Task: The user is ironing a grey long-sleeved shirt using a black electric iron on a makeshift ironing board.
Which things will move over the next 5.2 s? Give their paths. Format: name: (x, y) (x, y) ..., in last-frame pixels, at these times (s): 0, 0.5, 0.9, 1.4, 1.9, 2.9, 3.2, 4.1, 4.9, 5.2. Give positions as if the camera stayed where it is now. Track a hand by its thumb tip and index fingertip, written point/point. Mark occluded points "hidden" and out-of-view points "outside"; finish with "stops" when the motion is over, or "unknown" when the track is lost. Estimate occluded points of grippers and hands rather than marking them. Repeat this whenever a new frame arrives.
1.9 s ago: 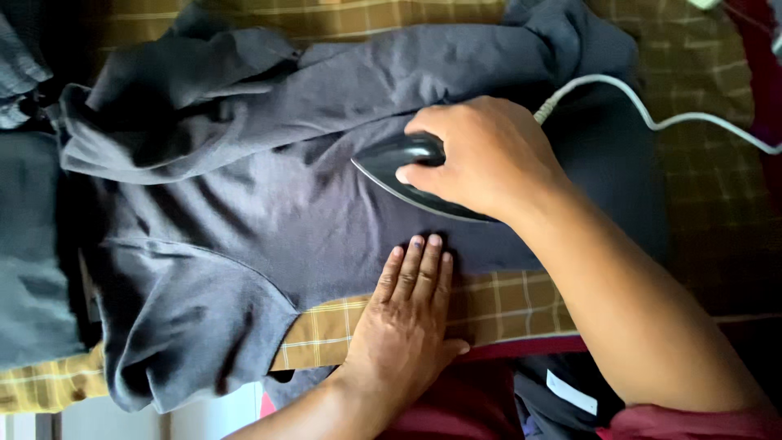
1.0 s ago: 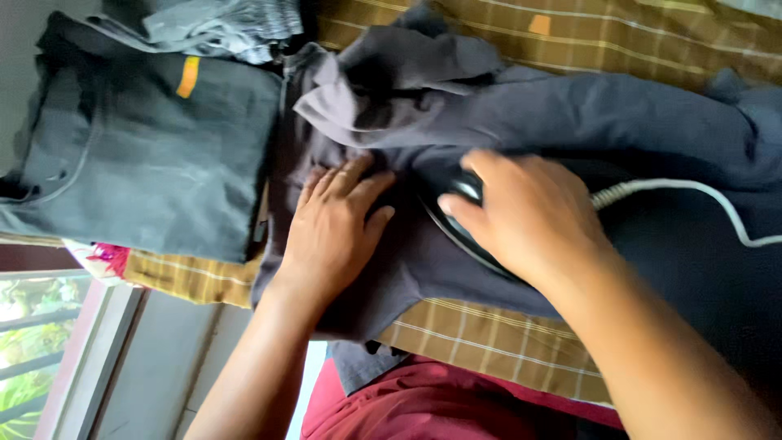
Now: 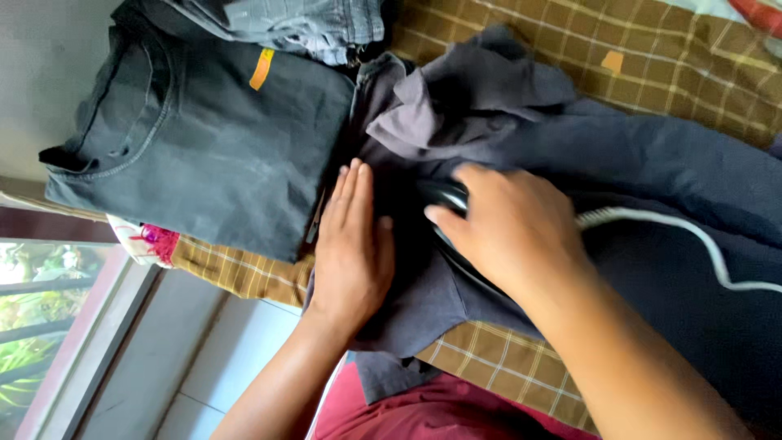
black electric iron: (479, 230) (418, 187) (447, 222) outside outside outside outside outside outside outside
grey long-sleeved shirt: (568, 208) (568, 208) (568, 208) (568, 208) (568, 208) (568, 208) (568, 208) (542, 283) (575, 290) (596, 287)
left hand: (380, 224)/(365, 168) (322, 234)/(325, 233) (378, 204)/(384, 176) (532, 268)/(527, 194) (560, 267)/(534, 173) (507, 260)/(497, 182) (360, 259)/(333, 215) (298, 310)/(283, 308) (512, 211)/(491, 169) (479, 110)/(484, 74)
right hand: (432, 211)/(464, 197) (395, 168)/(413, 167) (434, 200)/(438, 199) outside (730, 325)/(739, 310) outside outside unknown

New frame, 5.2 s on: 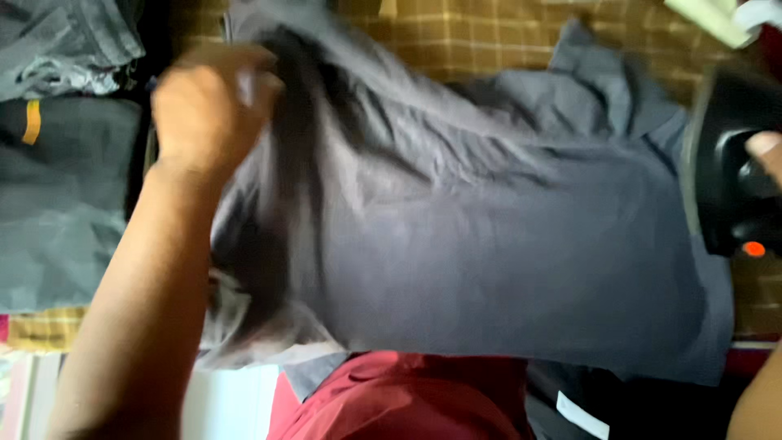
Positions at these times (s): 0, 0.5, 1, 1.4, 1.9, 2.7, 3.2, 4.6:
black electric iron: (737, 161) (543, 162) (432, 192) (391, 161) (255, 141) (270, 201) (651, 183) (715, 203)
grey long-sleeved shirt: (458, 214) (432, 208) (421, 204) stops
left hand: (271, 90)/(260, 55) (216, 84)/(195, 91) (278, 171)/(253, 118) (272, 231)/(210, 184) (229, 227)/(183, 193) (225, 189)/(224, 144) (363, 210)/(334, 147) (364, 207)/(325, 143)
right hand: (741, 153)/(741, 173) (514, 150)/(578, 157) (415, 194)/(468, 177) (363, 158)/(415, 127) (225, 135)/(273, 116) (266, 188)/(284, 188) (625, 150)/(693, 152) (697, 167)/(747, 198)

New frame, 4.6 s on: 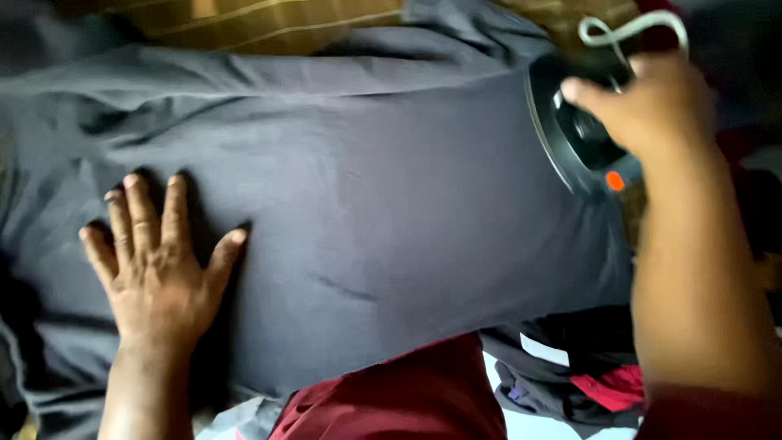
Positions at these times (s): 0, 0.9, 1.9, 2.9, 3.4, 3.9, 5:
black electric iron: (586, 128) (622, 86) stops
grey long-sleeved shirt: (324, 196) (324, 196) (311, 223) (305, 168) (329, 148) (325, 153) (310, 170)
left hand: (243, 238)/(175, 180) (220, 272)/(150, 217) outside (123, 429)/(51, 344) outside outside (49, 343)/(8, 306)
right hand: (564, 96)/(614, 114) (627, 67)/(653, 57) unknown

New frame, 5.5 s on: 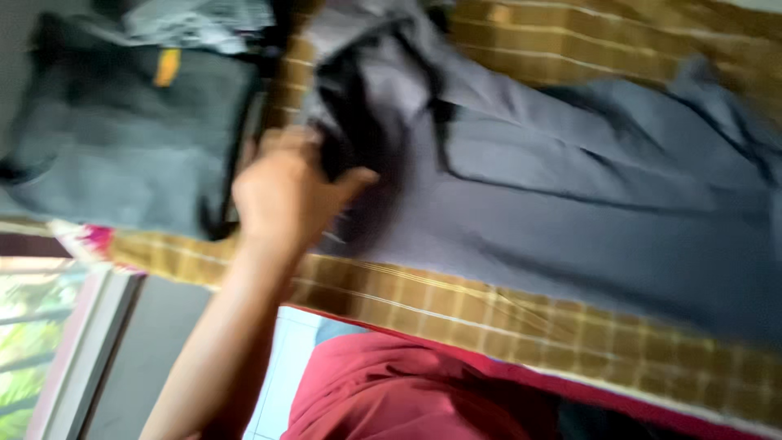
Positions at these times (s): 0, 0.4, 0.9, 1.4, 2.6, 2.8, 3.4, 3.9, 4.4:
black electric iron: outside (687, 247) (563, 238) (465, 223) (322, 202) (317, 221) (389, 219) outside outside
grey long-sleeved shirt: (538, 183) (509, 180) (490, 173) stops
left hand: (370, 176)/(315, 134) (390, 75)/(375, 69) (382, 234)/(368, 183) (309, 125)/(292, 124) (315, 264)/(262, 208) (241, 277)/(232, 233) (336, 250)/(336, 181) (448, 276)/(441, 206) (547, 301)/(563, 225)

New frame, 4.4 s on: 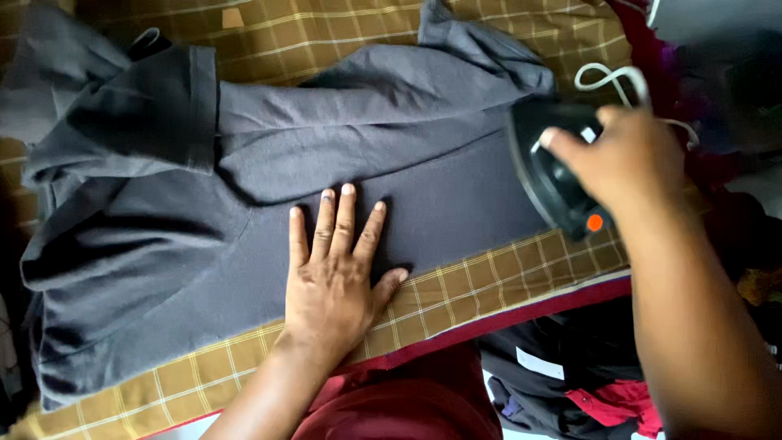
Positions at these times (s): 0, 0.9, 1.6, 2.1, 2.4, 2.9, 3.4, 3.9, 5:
black electric iron: (565, 165) (581, 174) (448, 219) (571, 160) (604, 144) (584, 200) (559, 206) (593, 142) (351, 238)
left hand: (406, 274)/(382, 203) (397, 280)/(367, 208) (327, 305)/(284, 239) (527, 224)/(523, 163) (532, 228)/(528, 161) (509, 174)/(507, 129) (503, 185)/(514, 141) (518, 227)/(523, 172) (300, 294)/(230, 236)
right hand: (542, 131)/(598, 128) (562, 159)/(618, 119) (427, 204)/(473, 187) (555, 125)/(595, 141) (591, 106)/(630, 119) (562, 211)/(602, 200) (544, 219)/(576, 200) (575, 99)/(616, 104) (369, 228)/(415, 210)

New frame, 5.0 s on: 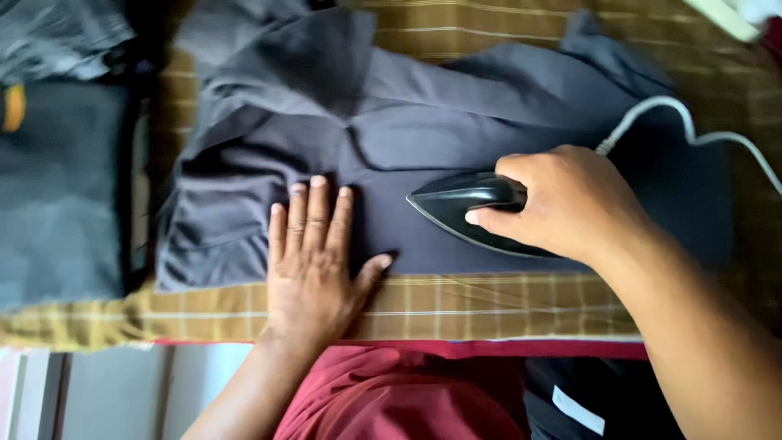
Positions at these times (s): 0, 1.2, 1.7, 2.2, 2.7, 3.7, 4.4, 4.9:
black electric iron: (489, 214) (125, 278) (519, 234) (561, 208) (561, 208) (655, 180) (744, 159) (744, 159)
grey long-sleeved shirt: (409, 159) (409, 159) (409, 159) (409, 159) (412, 158) (405, 167) (398, 170) (413, 163)
left hand: (389, 260)/(346, 189) (74, 351)/outside (327, 267)/(293, 210) (316, 266)/(315, 237) (189, 196)/(268, 184) (248, 216)/(250, 211) (246, 214)/(252, 207) (252, 255)/(252, 248)
right hand: (478, 216)/(529, 210) (187, 282)/(213, 249) (514, 210)/(563, 225) (358, 150)/(365, 82) (590, 162)/(567, 163) (669, 177)/(707, 138) (603, 208)/(627, 203) (673, 155)/(705, 127)

